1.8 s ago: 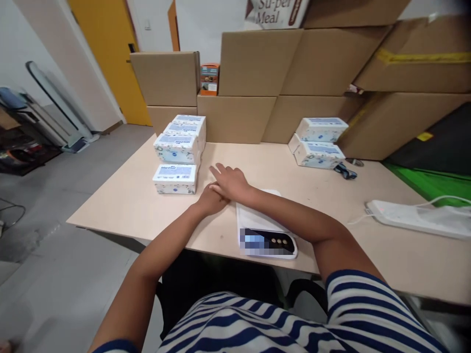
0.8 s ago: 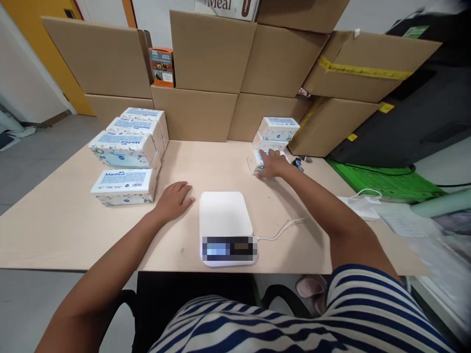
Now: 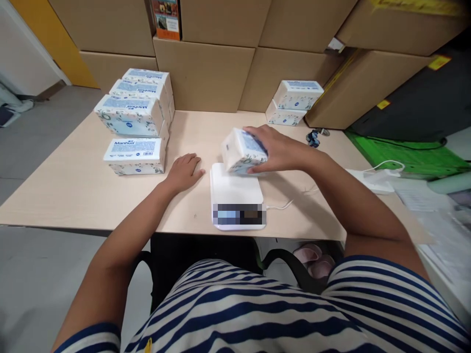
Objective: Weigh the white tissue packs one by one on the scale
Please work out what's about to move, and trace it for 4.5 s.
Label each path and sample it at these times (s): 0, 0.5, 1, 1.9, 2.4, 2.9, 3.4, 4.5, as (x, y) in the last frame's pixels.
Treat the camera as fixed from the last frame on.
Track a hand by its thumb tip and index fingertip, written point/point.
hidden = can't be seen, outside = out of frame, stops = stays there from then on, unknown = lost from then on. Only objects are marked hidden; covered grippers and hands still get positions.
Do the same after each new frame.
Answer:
white tissue pack: (244, 151) (238, 171) (243, 168) (243, 168) (243, 169) (243, 170) (242, 170) (235, 168)
left hand: (201, 171)/(199, 160) (201, 157)/(201, 153) (208, 158)/(209, 141) (194, 158)/(204, 140) (235, 186)/(219, 147) unknown
right hand: (247, 172)/(240, 129) (243, 181)/(230, 145) (276, 159)/(295, 133) (264, 166)/(275, 135) (253, 177)/(268, 143) (251, 175)/(260, 141) (287, 160)/(264, 143) (234, 190)/(247, 155)

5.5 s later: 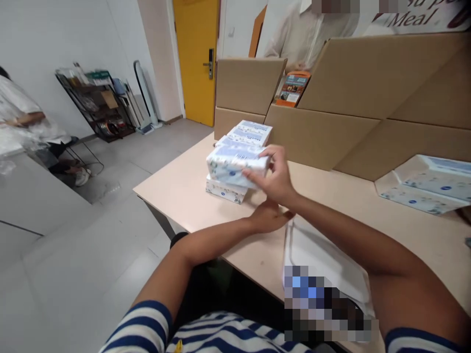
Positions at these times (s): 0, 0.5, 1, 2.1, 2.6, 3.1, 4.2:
white tissue pack: (436, 176) (436, 176) (436, 176) (450, 165) (450, 163) (450, 161) (337, 222)
left hand: (296, 216)/(288, 191) (298, 227)/(295, 203) (283, 216)/(291, 208) (283, 194)/(276, 190) (284, 194)/(277, 196) (281, 198)/(281, 201) (312, 241)/(299, 187)
right hand: (244, 168)/(259, 155) (232, 179)/(240, 167) (240, 181)/(244, 162) outside/(463, 166) unknown

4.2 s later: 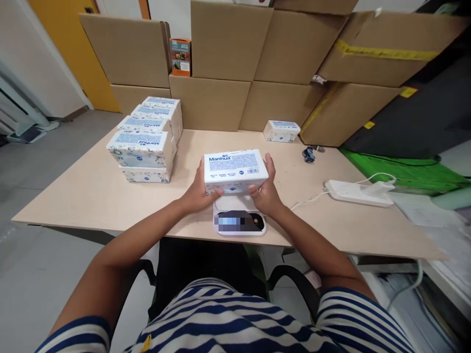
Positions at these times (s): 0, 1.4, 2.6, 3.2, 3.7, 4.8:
white tissue pack: (235, 172) (248, 182) (245, 187) (204, 141) (196, 136) (193, 135)
left hand: (223, 193)/(207, 155) (191, 181)/(199, 153) (223, 215)/(218, 170) (206, 178)/(193, 153) (202, 175)/(192, 156) (200, 173)/(190, 155)
right hand: (250, 187)/(262, 152) (295, 174)/(307, 144) unknown

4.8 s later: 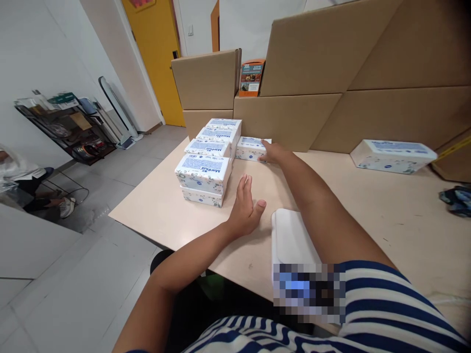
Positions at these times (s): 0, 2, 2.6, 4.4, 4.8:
white tissue pack: (392, 156) hidden (275, 176) (321, 216) (323, 218)
left hand: (262, 202)/(250, 176) (263, 182)/(254, 186) (249, 171)/(250, 170) (292, 209)/(290, 194) unknown

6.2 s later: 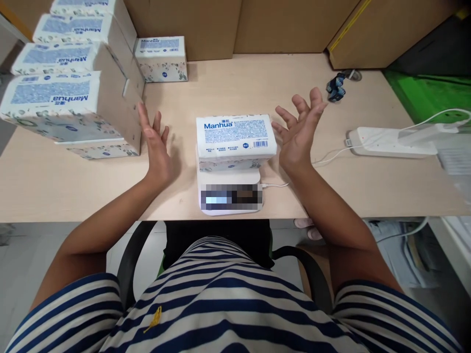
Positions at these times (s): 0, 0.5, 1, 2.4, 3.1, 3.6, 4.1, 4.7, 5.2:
white tissue pack: (63, 105) (63, 105) (63, 105) (63, 105) (136, 116) (169, 82) (166, 73) (159, 76) (147, 65)
white tissue pack: (235, 140) (235, 140) (226, 156) (117, 29) (116, 13) stops
white tissue pack: (102, 147) (102, 147) (102, 147) (102, 147) (147, 152) (175, 119) (168, 113) (169, 112) (155, 98)
left hand: (143, 132)/(140, 95) (131, 125)/(135, 97) unknown
right hand: (324, 110)/(306, 78) (335, 100)/(303, 83) (227, 177)/(231, 137) (138, 60)/(133, 22) (163, 95)/(152, 126) (193, 63)/(172, 83) (167, 90)/(185, 57) (178, 117)/(156, 55) (150, 102)/(144, 52)

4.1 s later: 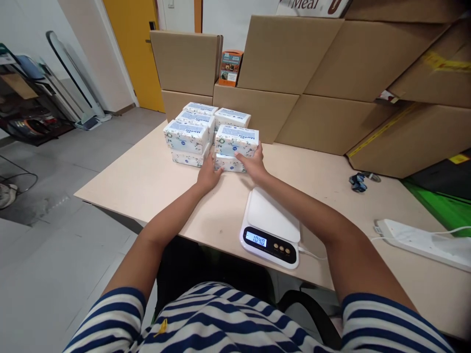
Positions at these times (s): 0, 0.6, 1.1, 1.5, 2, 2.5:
white tissue pack: (237, 141) (231, 142) (225, 135) stops
white tissue pack: (230, 163) (231, 162) (226, 153) stops
left hand: (222, 167)/(211, 151) (234, 180)/(233, 173) (234, 180)/(229, 167) (233, 180)/(228, 169) (232, 181)/(227, 171) (231, 180)/(226, 172)
right hand: (237, 151)/(252, 137) (234, 167)/(234, 132) (220, 154)/(225, 128) (218, 147)/(227, 127) (212, 148)/(225, 127) (233, 141)/(231, 129)

